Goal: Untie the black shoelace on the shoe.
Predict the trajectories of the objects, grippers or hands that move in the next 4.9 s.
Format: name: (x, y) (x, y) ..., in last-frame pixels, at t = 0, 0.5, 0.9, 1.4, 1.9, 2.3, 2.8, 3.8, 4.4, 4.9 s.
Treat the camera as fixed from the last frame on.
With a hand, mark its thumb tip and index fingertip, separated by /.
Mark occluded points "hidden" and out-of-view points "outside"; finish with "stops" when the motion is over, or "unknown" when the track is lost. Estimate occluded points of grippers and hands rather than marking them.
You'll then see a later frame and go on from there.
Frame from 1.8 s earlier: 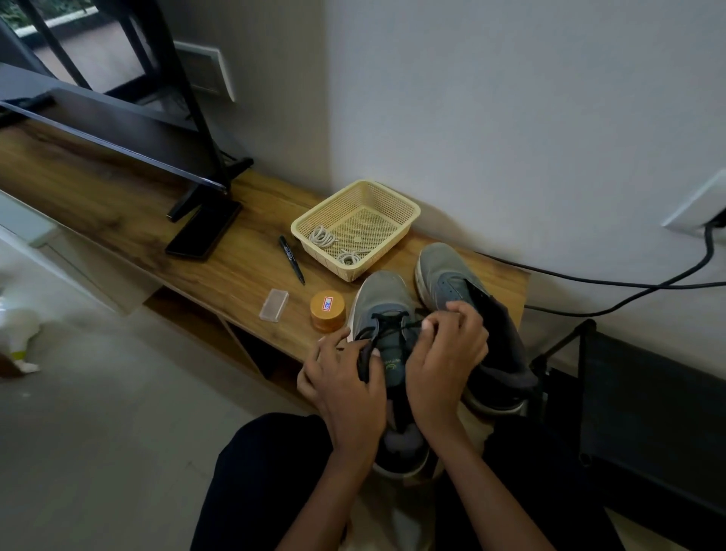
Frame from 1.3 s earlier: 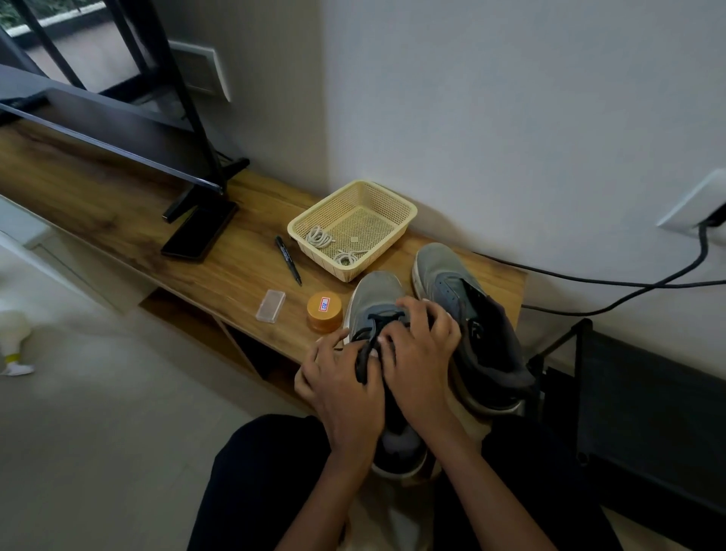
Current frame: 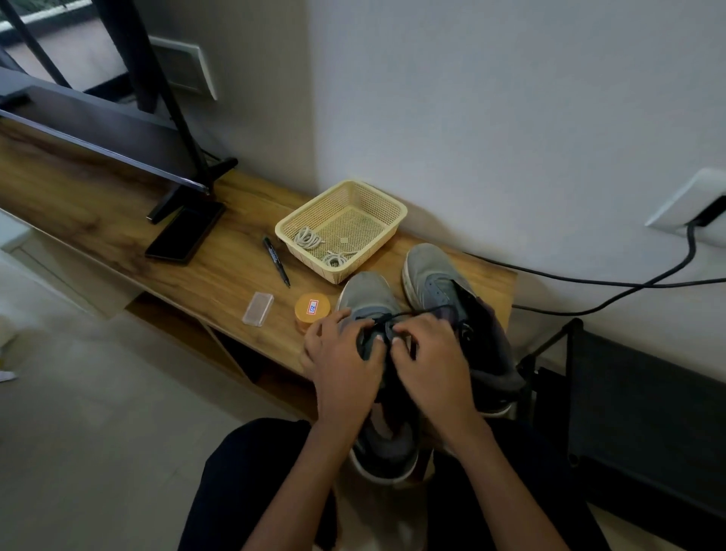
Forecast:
black shoelace: (391, 319) (391, 304) (389, 315) (382, 310) (388, 316) (371, 314) (383, 317) (385, 323) (346, 323) (382, 324)
left hand: (377, 334)/(370, 316) (379, 298)/(375, 292) (382, 325)/(382, 313) (349, 302)/(347, 301) (381, 325)/(384, 314) (336, 301)/(336, 301) (382, 325)/(382, 314) (378, 320)/(377, 327) (311, 310)/(307, 297) (374, 316)/(374, 322)
right hand: (398, 330)/(396, 325) (390, 348)/(402, 341) (392, 346)/(398, 345) (411, 343)/(406, 353) (399, 347)/(405, 336) (400, 349)/(402, 343) (395, 341)/(394, 346) (407, 341)/(405, 348) (408, 343)/(406, 343) (410, 343)/(410, 339)

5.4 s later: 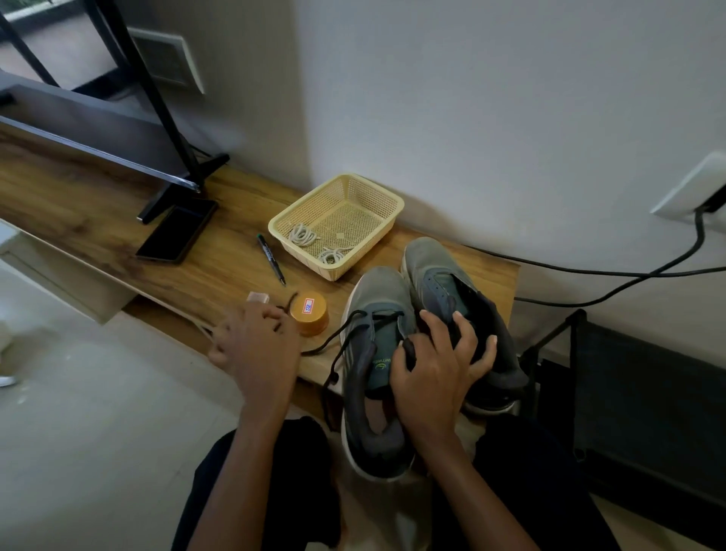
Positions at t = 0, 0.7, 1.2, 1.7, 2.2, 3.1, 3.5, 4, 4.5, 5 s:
left hand: (280, 316)/(268, 311) (362, 337)/(359, 330) (349, 343)/(350, 343) (350, 341)/(350, 334) (356, 340)/(353, 335) (352, 345)/(350, 334) (351, 347)/(350, 335) (352, 350)/(348, 334) (349, 347)/(350, 336) (346, 345)/(347, 333)
right hand: (407, 342)/(408, 346) (378, 327)/(378, 326) (411, 301)/(414, 296) (371, 321)/(371, 327) (403, 302)/(403, 294) (394, 308)/(386, 291) (380, 312)/(381, 316) (399, 304)/(396, 290) (415, 291)/(415, 292) (369, 330)/(371, 328)

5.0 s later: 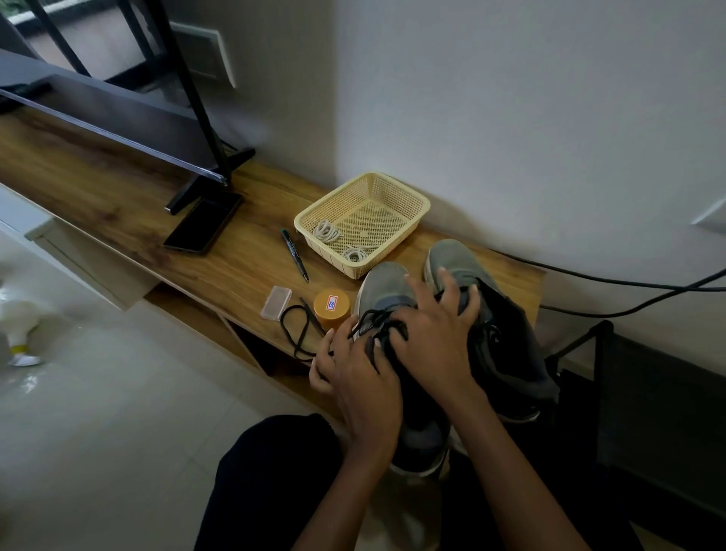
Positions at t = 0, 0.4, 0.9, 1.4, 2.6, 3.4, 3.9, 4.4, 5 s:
black shoelace: (372, 322) (375, 316) (403, 310) (404, 307) (416, 307) (414, 311) (386, 307) (409, 310) (408, 309)
left hand: (371, 344)/(373, 332) (374, 347)/(370, 331) (377, 344)/(371, 327) (395, 300)/(395, 294) (404, 301)/(402, 295) (399, 298)/(397, 297) (325, 275)/(326, 263) (393, 294)/(386, 293) (402, 306)/(399, 296)
right hand: (394, 330)/(397, 328) (419, 305)/(418, 308) (500, 270)/(493, 267) (425, 301)/(426, 300) (423, 333)/(429, 330) (425, 333)/(428, 335) (423, 332)/(426, 336) (425, 334)/(429, 336) (425, 333)/(430, 327)

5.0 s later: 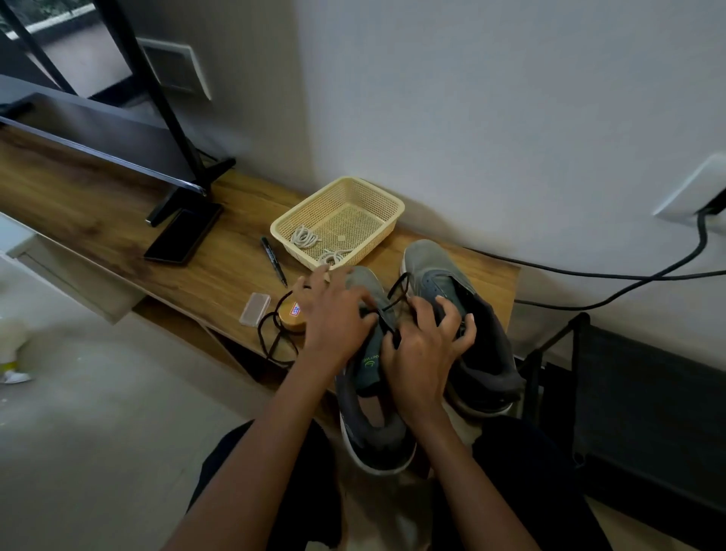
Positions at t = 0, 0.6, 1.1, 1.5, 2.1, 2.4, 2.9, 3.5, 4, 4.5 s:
black shoelace: (380, 309) (349, 308) (275, 318) (334, 310) (273, 321) (270, 322) (281, 297) (275, 333) (293, 324) (341, 301)
left hand: (374, 307)/(372, 297) (309, 289)/(306, 286) (364, 299)/(357, 295) (289, 295)/(288, 289) (365, 304)/(361, 309) (358, 314)/(354, 321) (322, 312)/(310, 297) (353, 342)/(347, 330) (347, 343)/(347, 335) (341, 344)/(348, 343)
right hand: (397, 332)/(401, 326) (394, 333)/(398, 333) (398, 329)/(401, 333) (399, 329)/(403, 329) (400, 330)/(402, 331) (398, 330)/(402, 331) (392, 333)/(401, 331) (349, 306)/(347, 308) (368, 287)/(363, 294) (428, 249)/(422, 250)

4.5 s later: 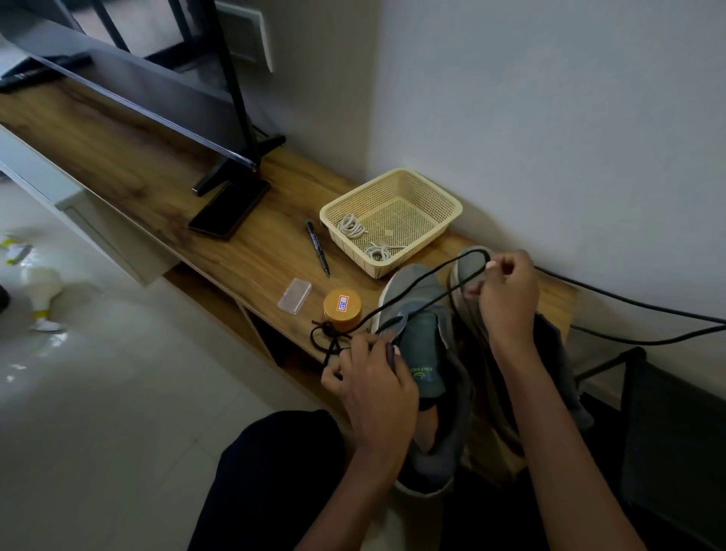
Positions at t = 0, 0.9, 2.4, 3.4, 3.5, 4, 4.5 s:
black shoelace: (391, 301) (361, 321) (361, 325) (373, 315) (374, 313) (376, 314) (415, 309)
left hand: (392, 348)/(395, 347) (395, 350)/(394, 345) (394, 351)/(393, 323) stops
right hand: (496, 259)/(489, 259) (427, 288)/(422, 295) (435, 297)/(423, 282) (433, 296)/(421, 280) (419, 315)/(409, 303) (430, 291)/(427, 290) (509, 269)/(502, 264)

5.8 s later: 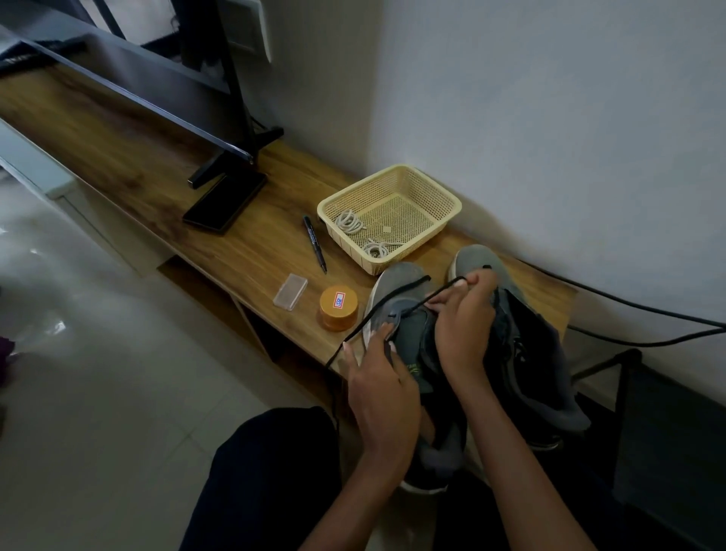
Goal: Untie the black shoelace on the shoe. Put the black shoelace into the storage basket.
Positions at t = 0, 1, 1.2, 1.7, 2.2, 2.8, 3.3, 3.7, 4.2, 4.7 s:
black shoelace: (411, 308) (445, 260) (499, 298) outside hidden hidden hidden hidden outside outside
left hand: (389, 348)/(391, 322) (448, 289)/(445, 271) (500, 350)/(514, 350) (568, 539)/(557, 442) unknown
right hand: (462, 280)/(461, 281) (471, 255)/(479, 259) (524, 267)/(541, 274) outside outside unknown

